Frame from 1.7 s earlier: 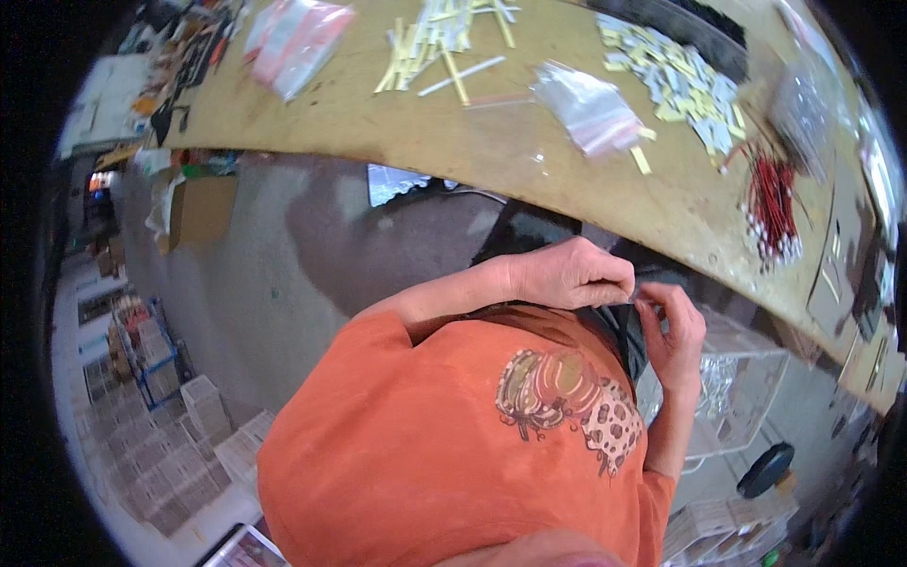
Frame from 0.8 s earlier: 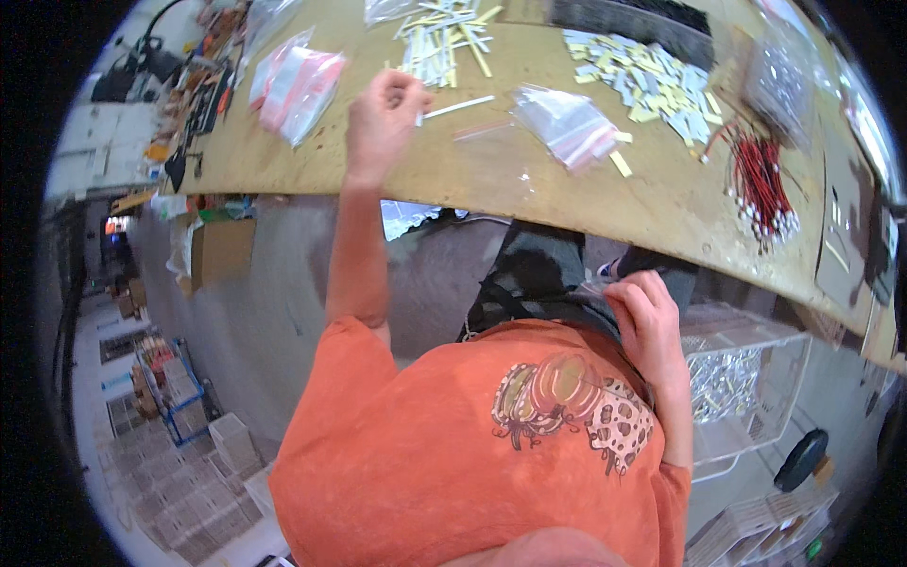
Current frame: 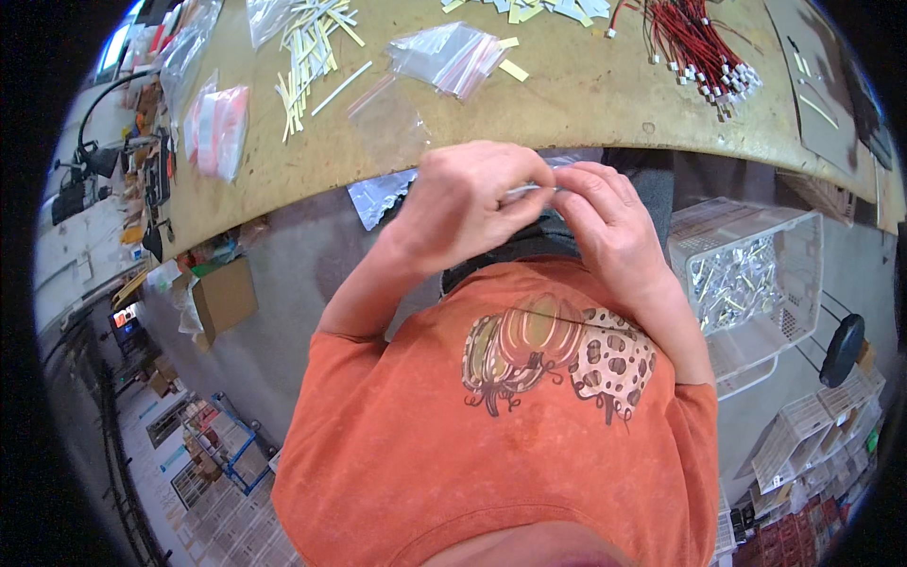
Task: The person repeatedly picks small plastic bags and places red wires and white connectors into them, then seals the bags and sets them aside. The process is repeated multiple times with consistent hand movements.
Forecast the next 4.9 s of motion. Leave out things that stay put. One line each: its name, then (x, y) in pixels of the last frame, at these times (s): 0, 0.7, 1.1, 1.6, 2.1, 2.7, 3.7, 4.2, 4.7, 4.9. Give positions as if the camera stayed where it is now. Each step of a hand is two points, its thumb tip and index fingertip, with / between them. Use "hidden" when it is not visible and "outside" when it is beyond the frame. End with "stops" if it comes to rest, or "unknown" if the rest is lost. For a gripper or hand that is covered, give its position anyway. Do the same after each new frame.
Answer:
small clear zip bag: (554, 200) (560, 199) (561, 197) (567, 195) (573, 195) (571, 209) (593, 184) (621, 175) (590, 163) (570, 172)
small rectangular adhesive pad: (507, 44) (507, 44) (507, 44) hidden hidden (580, 190) hidden hidden hidden hidden
red wire with white connector: (616, 14) (616, 14) (616, 14) (616, 14) (616, 14) (616, 14) (618, 3) (551, 26) (544, 151) (528, 174)
left hand: (538, 186)/(538, 176) (548, 182)/(549, 172) (469, 84)/(476, 68) (497, 66)/(492, 48) (487, 75)/(489, 58) (562, 193)/(567, 180) (606, 36)/(578, 24) (508, 28)/(497, 18) (504, 149)/(497, 138) (510, 171)/(505, 162)
right hand: (566, 215)/(565, 198) (580, 219)/(579, 204) (581, 216)/(580, 200) (587, 216)/(587, 200) (592, 212)/(593, 200) (578, 209)/(580, 194) (610, 213)/(612, 199) (637, 201)/(641, 189) (605, 189)/(607, 180) (585, 205)/(582, 189)

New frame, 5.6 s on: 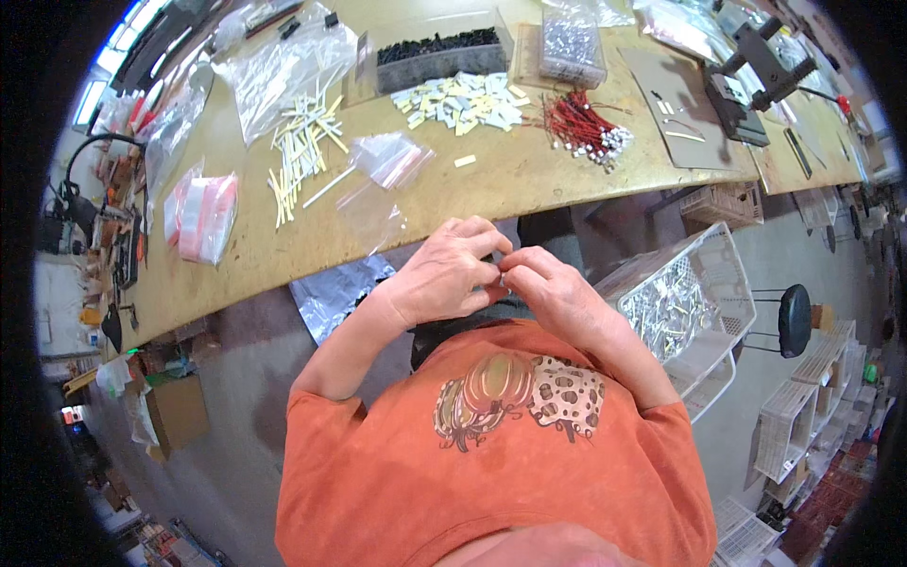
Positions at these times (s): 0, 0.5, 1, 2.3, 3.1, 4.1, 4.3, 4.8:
small clear zip bag: (502, 276) (538, 240) (558, 230) (549, 223) (539, 223) (537, 216) (522, 221) (505, 236)
left hand: (495, 294)/(490, 282) (544, 73)/(542, 67) (535, 42)/(527, 38) (431, 61)/(430, 53) (430, 46)/(426, 42) (481, 84)/(488, 81) (520, 192)/(523, 182) (494, 229)/(506, 210)
right hand: (519, 292)/(510, 280) (554, 258)/(554, 249) (573, 249)/(575, 238) (564, 241)/(564, 230) (552, 242)/(555, 231) (553, 235)/(553, 225) (538, 236)/(535, 227) (522, 246)/(522, 234)

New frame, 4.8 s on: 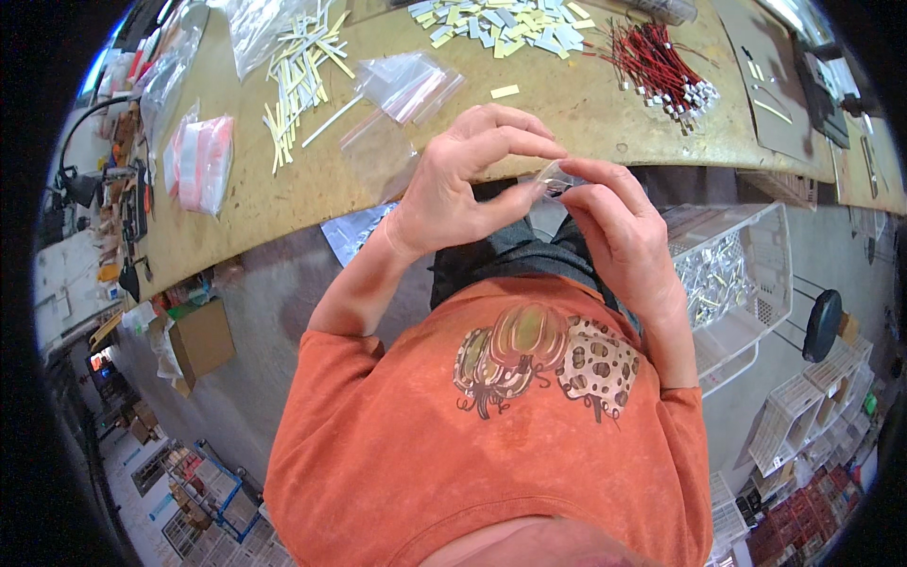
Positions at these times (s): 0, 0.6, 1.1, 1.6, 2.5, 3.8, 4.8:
small clear zip bag: (550, 196) (555, 194) (553, 211) (577, 218) (648, 229) hidden hidden
small clear zip bag: (377, 149) (377, 149) (377, 149) (377, 149) (377, 149) (573, 212) (586, 221)
left hand: (538, 186)/(556, 164) (543, 192)/(544, 178) (551, 199)/(552, 186) (547, 197)/(544, 197) (545, 220)/(537, 220) (543, 220)/(572, 206) (563, 213)/(565, 210)
right hand: (570, 209)/(572, 196) (573, 204)/(573, 188) (570, 205)/(569, 189) (597, 190)/(598, 180) (675, 211)/(668, 207) (590, 210)/(576, 221) (581, 223)/(581, 245)

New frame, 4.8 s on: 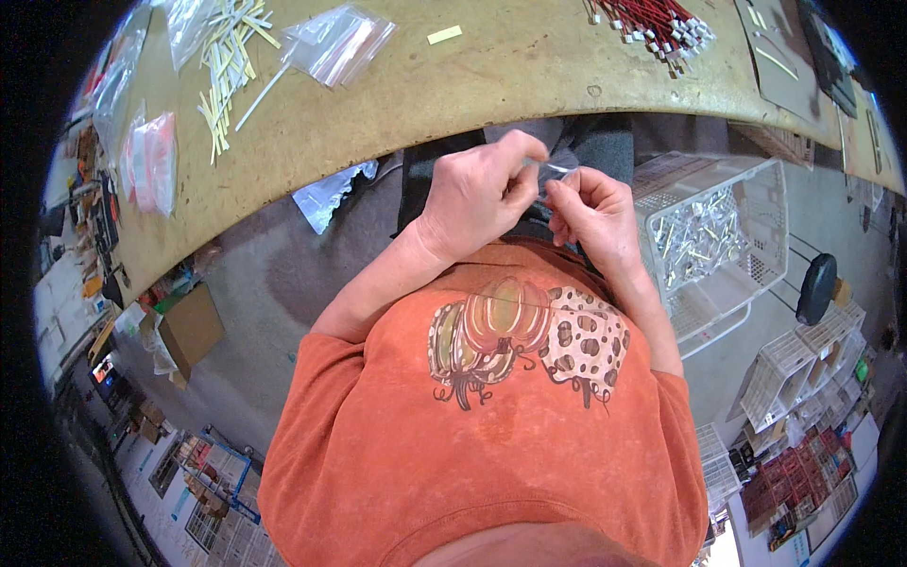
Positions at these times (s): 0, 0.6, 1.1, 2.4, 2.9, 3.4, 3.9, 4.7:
small clear zip bag: (556, 177) (522, 183) (492, 185) (493, 181) (497, 181) (519, 173) (526, 173) (526, 167)
long white adhesive strip: (261, 98) (261, 98) (287, 106) hidden hidden hidden hidden hidden
left hand: (529, 169)/(530, 166) (482, 192)/(481, 183) (269, 141)/(258, 144) (469, 195)/(466, 180) (485, 184)/(483, 177) outside (428, 42)/(421, 31) (518, 151)/(521, 134)
right hand: (550, 178)/(552, 204) (556, 189)/(546, 179) (529, 191)/(514, 180) (509, 199)/(503, 179) (512, 198)/(508, 180) (538, 193)/(538, 176) (551, 191)/(550, 174) (551, 183)/(551, 168)

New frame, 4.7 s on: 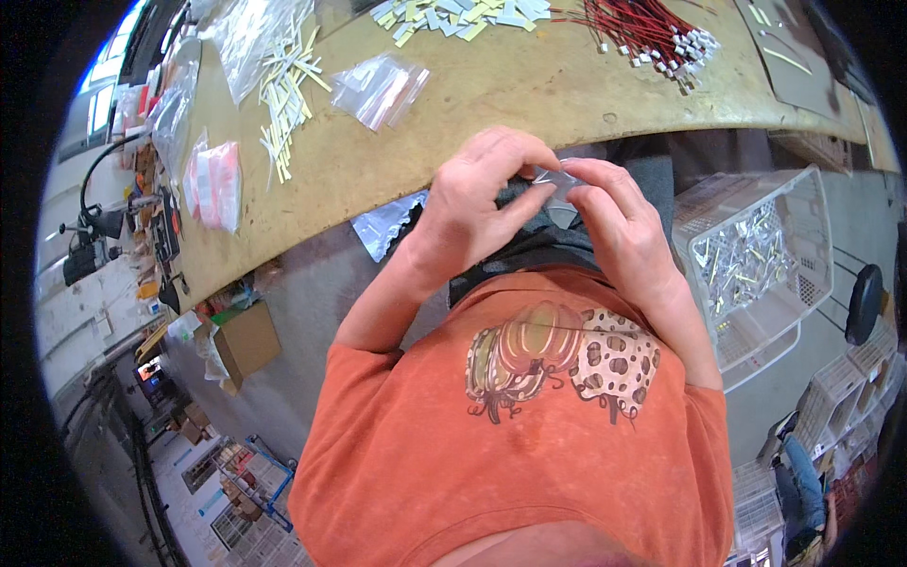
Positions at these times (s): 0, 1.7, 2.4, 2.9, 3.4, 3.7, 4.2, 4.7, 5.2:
small clear zip bag: (558, 194) (554, 176) (544, 192) (573, 190) (609, 173) (610, 171) (605, 169) (625, 136) (581, 162)
red wire with white connector: hidden (490, 143) hidden hidden (612, 170) (615, 169) (610, 167) hidden hidden
left hand: (545, 180)/(545, 163) (454, 149)/(450, 140) (535, 198)/(532, 186) (556, 173)/(560, 160) outside outside outside (630, 101)/(640, 90) outside
right hand: (579, 208)/(578, 194) (580, 199)/(575, 187) (571, 203)/(565, 190) (592, 203)/(587, 186) (633, 197)/(637, 186) (637, 195)/(640, 183) (632, 193)/(637, 181) (647, 155)/(650, 142) (613, 180)/(612, 172)

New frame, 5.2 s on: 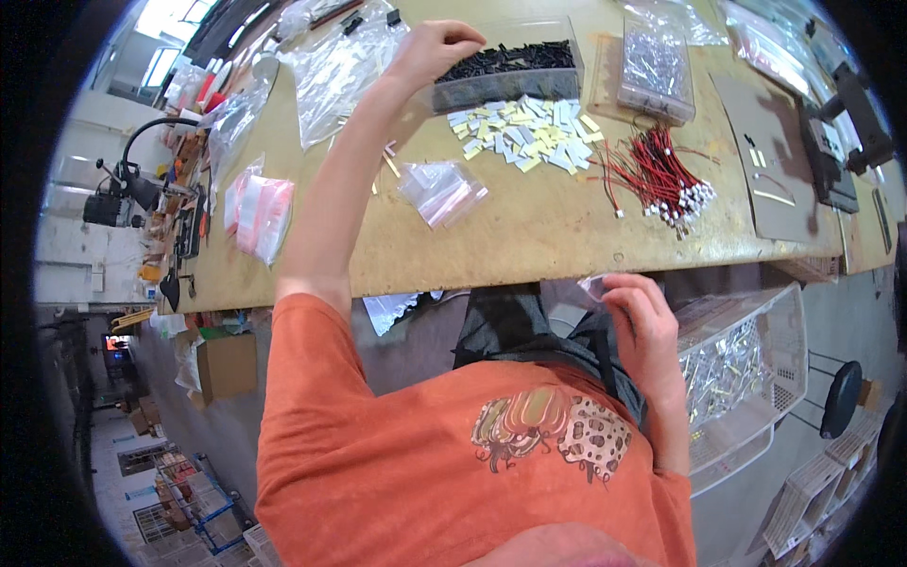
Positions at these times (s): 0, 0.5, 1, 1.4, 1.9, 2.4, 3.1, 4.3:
small clear zip bag: (591, 288) (594, 295) (604, 285) (580, 289) (566, 298) (571, 316) (559, 340) (577, 321)
red wire with white connector: hidden hidden hidden hidden (570, 298) (572, 318) (571, 344) (586, 318)
left hand: (480, 47)/(483, 43) (500, 65)/(492, 58) (537, 84)/(538, 81) (569, 286)/(584, 270) (557, 292)/(562, 285) (565, 298)/(569, 288) (555, 304)/(559, 300) (571, 312)/(559, 305)
right hand: (613, 304)/(613, 298) (613, 311)/(615, 305) (623, 307)/(624, 301) (595, 309)/(595, 302) (585, 306)/(588, 300) (580, 303)/(587, 287) (586, 324)/(584, 312) (598, 305)/(600, 301)

